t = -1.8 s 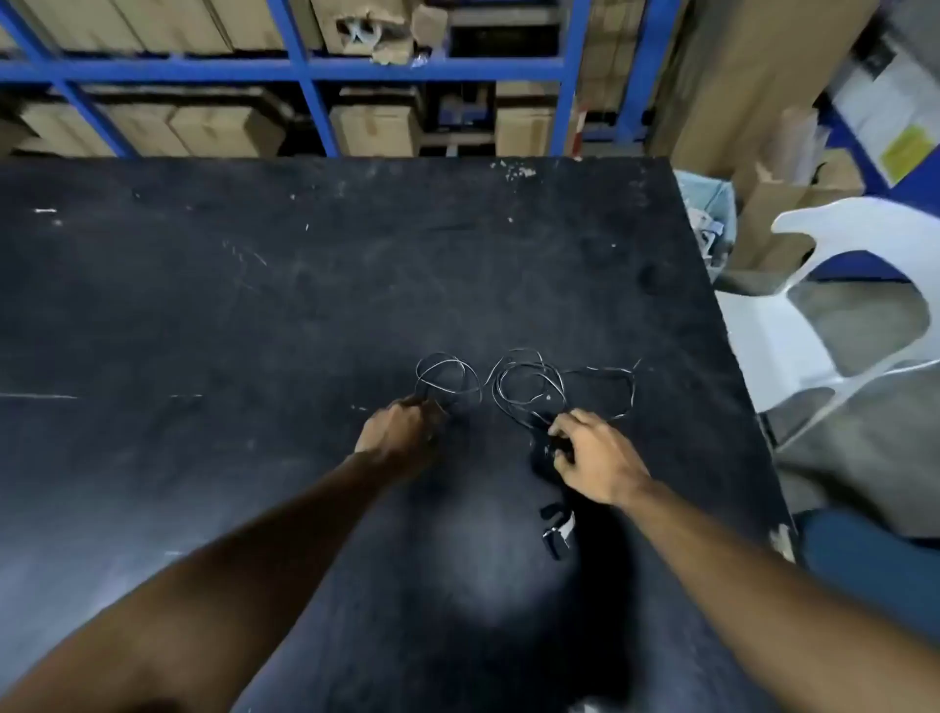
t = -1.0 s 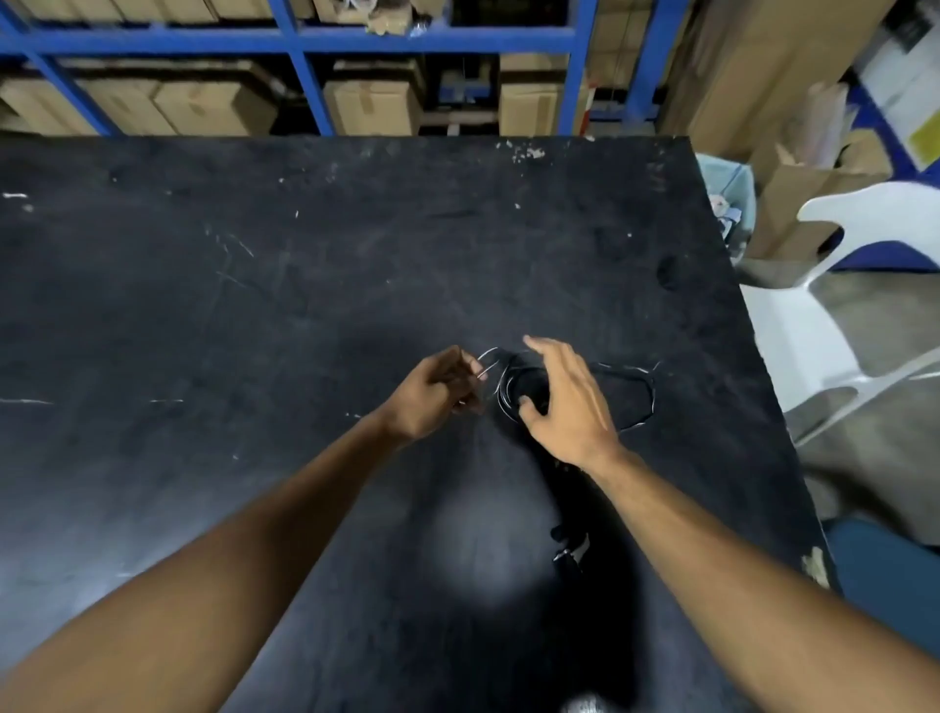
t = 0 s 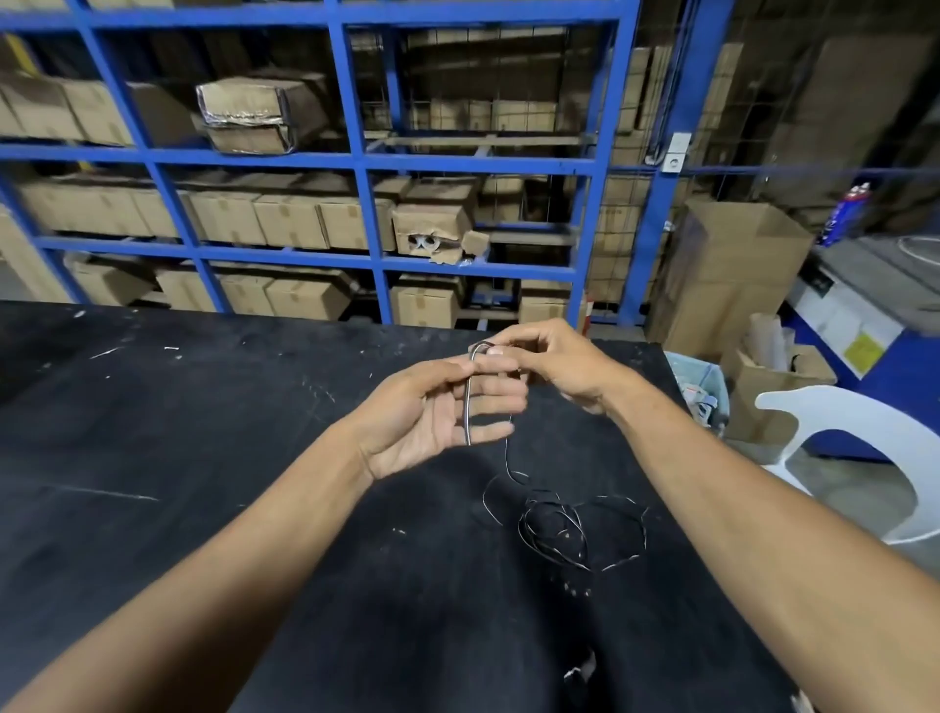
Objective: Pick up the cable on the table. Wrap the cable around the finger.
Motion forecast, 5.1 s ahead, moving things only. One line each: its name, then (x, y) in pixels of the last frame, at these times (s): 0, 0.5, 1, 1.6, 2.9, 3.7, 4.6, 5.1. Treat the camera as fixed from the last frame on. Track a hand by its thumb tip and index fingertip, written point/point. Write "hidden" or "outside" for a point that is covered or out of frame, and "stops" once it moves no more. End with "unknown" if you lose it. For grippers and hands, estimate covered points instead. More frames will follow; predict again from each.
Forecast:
thin black cable: (521, 478) (511, 442) (543, 440) (513, 406) (479, 348) (437, 309) (434, 257) (439, 325)
left hand: (477, 370)/(518, 369) (421, 236)/(469, 215) (465, 302)/(503, 315) (480, 287)/(527, 308) (483, 284)/(532, 307) (453, 258)/(483, 270) (426, 196)/(475, 186) (453, 274)/(480, 290)
right hand: (491, 353)/(477, 350) (487, 394)/(465, 396) (492, 343)/(492, 356) (508, 305)/(494, 295) (503, 279)/(499, 282) (477, 325)/(478, 335) (457, 356)/(437, 360) (471, 288)/(476, 291)

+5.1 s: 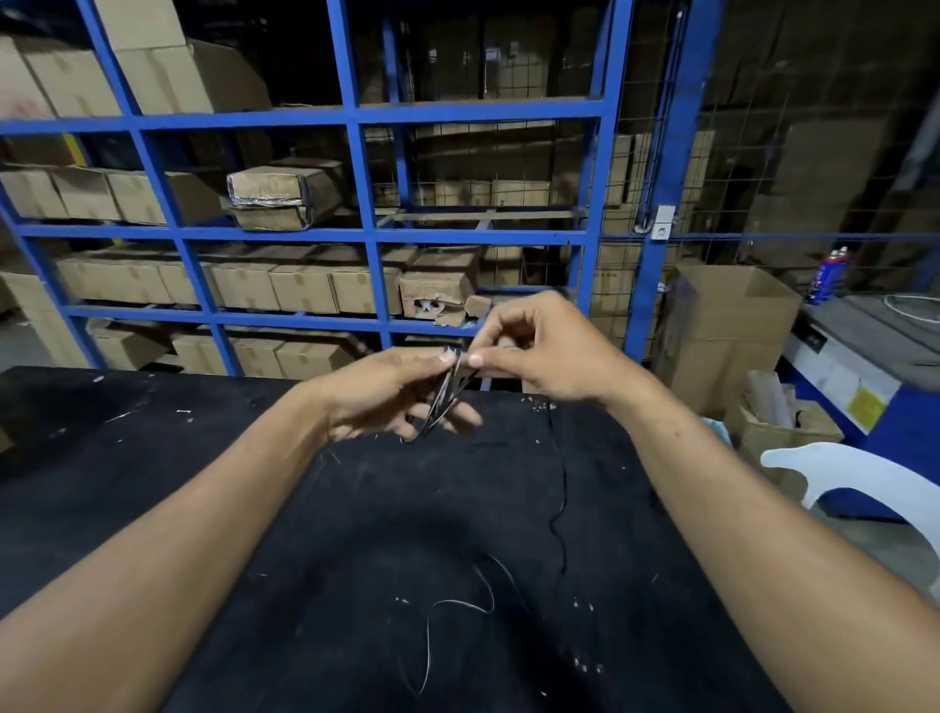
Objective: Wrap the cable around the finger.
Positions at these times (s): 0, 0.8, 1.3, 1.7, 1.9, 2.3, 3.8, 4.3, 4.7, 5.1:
thin black cable: (444, 394) (435, 344) (442, 395) (450, 411) (449, 391) (418, 342) (408, 349) (453, 416) (494, 363) (507, 370)
left hand: (456, 349)/(481, 361) (425, 297)/(467, 287) (459, 347)/(488, 366) (461, 362)/(513, 376) (451, 339)/(507, 339) (400, 296)/(439, 285) (402, 302)/(431, 291) (465, 370)/(505, 395) (485, 307)/(535, 305) (517, 322)/(542, 322)
right hand: (472, 362)/(476, 365) (465, 416)/(441, 424) (475, 395)/(474, 397) (499, 353)/(494, 339) (489, 369)/(474, 357) (450, 438)/(429, 434) (432, 437)/(415, 443) (490, 348)/(487, 346) (521, 405)/(506, 399) (540, 432)/(534, 448)

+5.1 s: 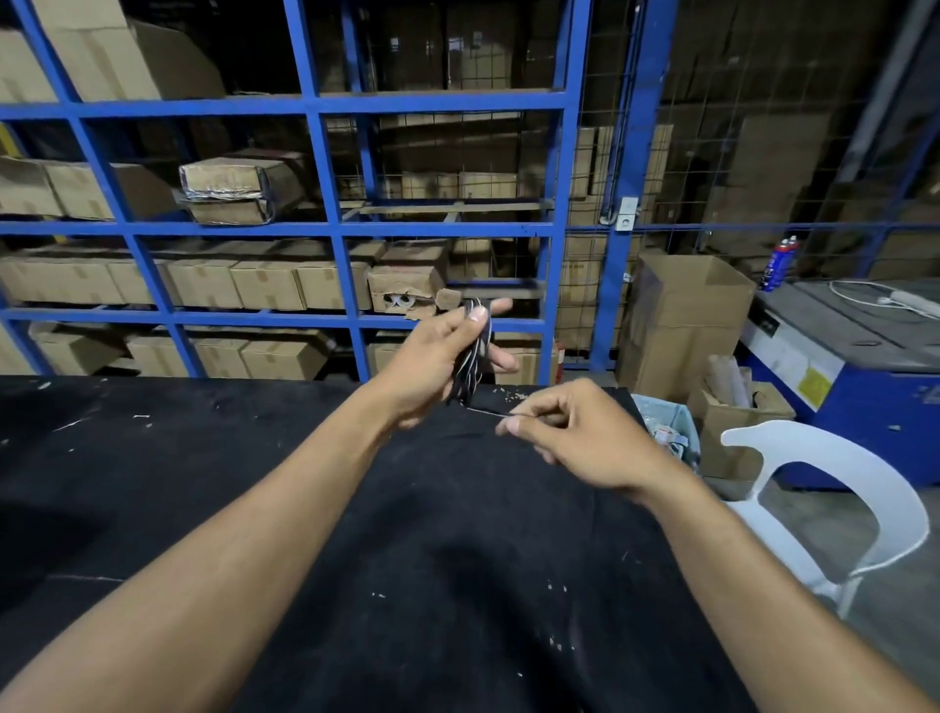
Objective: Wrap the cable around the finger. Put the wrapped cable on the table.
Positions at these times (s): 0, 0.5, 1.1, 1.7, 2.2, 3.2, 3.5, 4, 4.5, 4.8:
thin black cable: (472, 359) (526, 408) (490, 373) (518, 428) (536, 446) (522, 434) (537, 430) (537, 456) (533, 518) (526, 568)
left hand: (481, 311)/(506, 311) (545, 355)/(591, 384) (484, 319)/(523, 320) (543, 376)/(554, 410) (537, 381)/(515, 414) (521, 365)/(500, 406) (518, 368)/(508, 419) (528, 403)/(522, 443) (527, 467)/(517, 500) (519, 523)/(504, 550)
right hand: (506, 419)/(500, 435) (575, 330)/(562, 316) (514, 447)/(494, 456) (539, 394)/(542, 389) (548, 397)/(550, 375) (538, 395)/(534, 390) (540, 391)/(544, 388) (534, 413)/(538, 413) (546, 473)/(540, 465) (622, 631)/(609, 634)

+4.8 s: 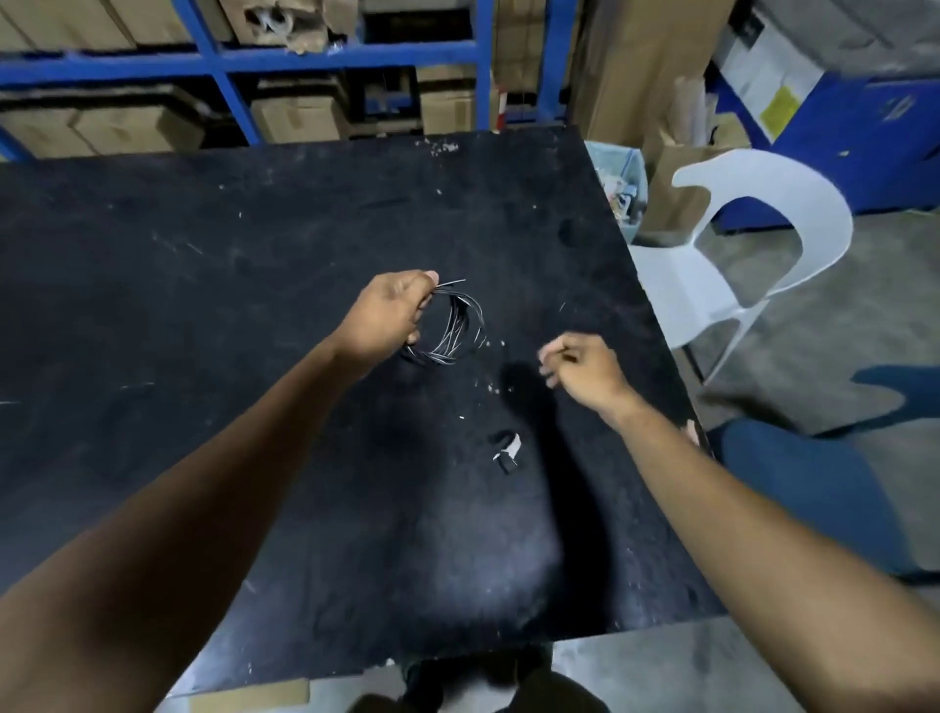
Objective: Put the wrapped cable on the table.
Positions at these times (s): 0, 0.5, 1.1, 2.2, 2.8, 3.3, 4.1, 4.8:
thin black cable: (446, 323) (446, 363) (444, 350) (459, 219) (490, 218) (488, 204) (492, 252) (497, 255)
black cable tie: (508, 442) (515, 430) (504, 343) (448, 177) (449, 92) (464, 91) (493, 136) (480, 120)
left hand: (435, 275)/(418, 307) (433, 315)/(425, 347) (434, 302)/(413, 343) (434, 185)/(436, 238) (459, 179)/(463, 222) (469, 162)/(456, 184) (489, 203)/(473, 218) (475, 184)/(477, 218)
right hand: (554, 369)/(541, 373) (503, 432)/(512, 427) (508, 357)/(520, 354) (464, 242)/(471, 225) (475, 209)/(493, 196) (483, 215)/(496, 185) (508, 206)/(511, 201) (501, 210)/(500, 174)

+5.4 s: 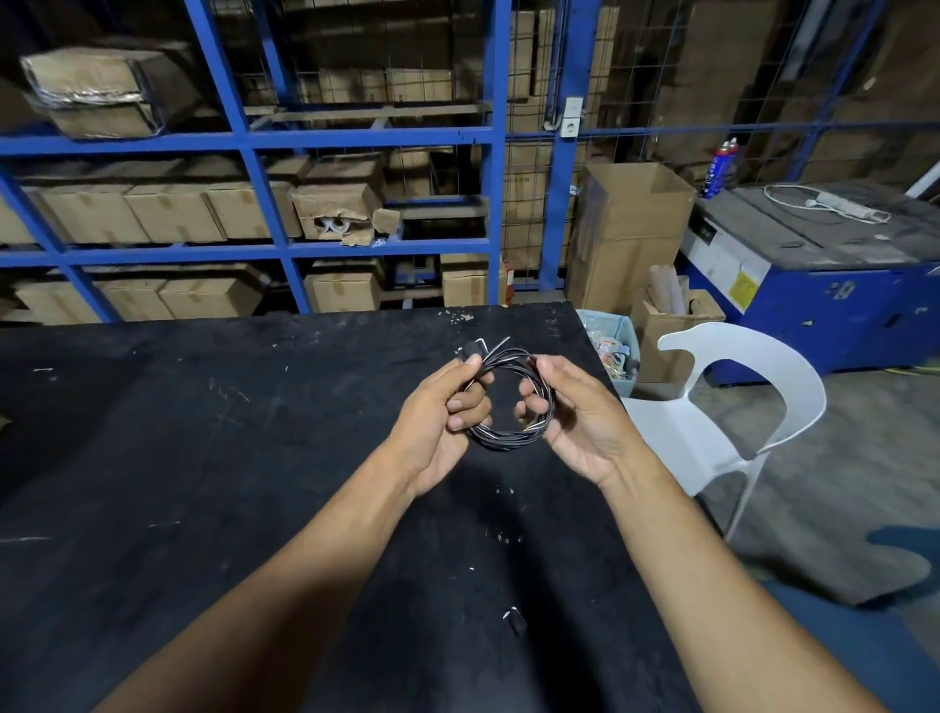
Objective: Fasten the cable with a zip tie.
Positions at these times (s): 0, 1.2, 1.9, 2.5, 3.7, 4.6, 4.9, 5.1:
thin black cable: (507, 398) (486, 415) (485, 431) (442, 495) (473, 426) (491, 434) (488, 438) (486, 447)
black cable tie: (479, 351) (453, 444) (491, 471) (443, 535) hidden (491, 476) stops
black cable tie: (514, 619) (514, 619) (514, 619) (514, 619) (468, 438) (488, 397) (484, 396) (482, 405)
left hand: (477, 361)/(488, 382) (468, 384)/(474, 397) (465, 381)/(483, 411) (419, 453)/(426, 475) (450, 410)/(451, 427) (470, 397)/(482, 414) (465, 403)/(486, 414) (467, 412)/(488, 415)
right hand: (538, 364)/(526, 362) (510, 367)/(495, 368) (498, 401)/(485, 395) (541, 606)/(528, 603) (485, 460)/(490, 458) (501, 438)/(498, 432) (501, 441)/(494, 431) (508, 433)/(499, 428)

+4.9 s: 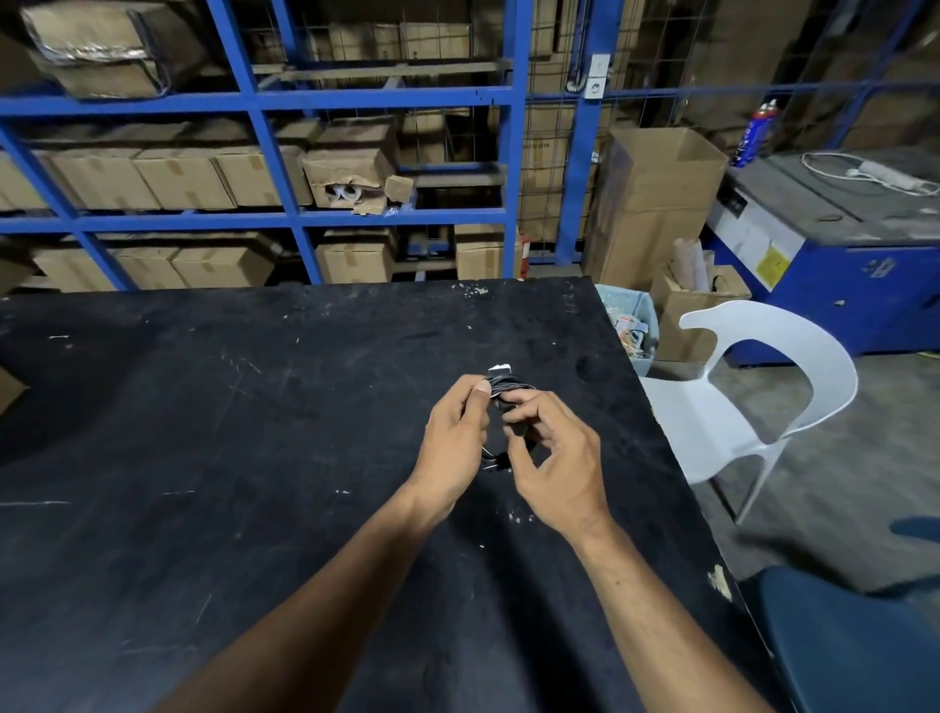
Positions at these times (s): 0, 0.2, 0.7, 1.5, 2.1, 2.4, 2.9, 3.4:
thin black cable: (504, 420) (501, 430) (504, 447) (508, 462) (507, 460) (491, 425) (498, 449) (500, 505)
black cable tie: (502, 462) (507, 464) hidden hidden hidden (506, 467) (530, 450) (525, 506)
black cable tie: (501, 376) (499, 386) (512, 407) (523, 423) (511, 406) (468, 368) (453, 437) (468, 498)
left hand: (480, 383)/(502, 395) (482, 392)/(504, 395) (500, 408)/(509, 410) (511, 426)/(527, 406) (517, 420)/(505, 437) (471, 378)/(476, 392) (463, 437)/(457, 442) (476, 500)/(467, 501)
right hand: (517, 424)/(511, 413) (525, 416)/(516, 410) (537, 411)/(530, 408) (529, 423)/(530, 412) (514, 412)/(517, 379) (489, 448)/(494, 433) (517, 444)/(535, 442) (516, 505)/(528, 498)

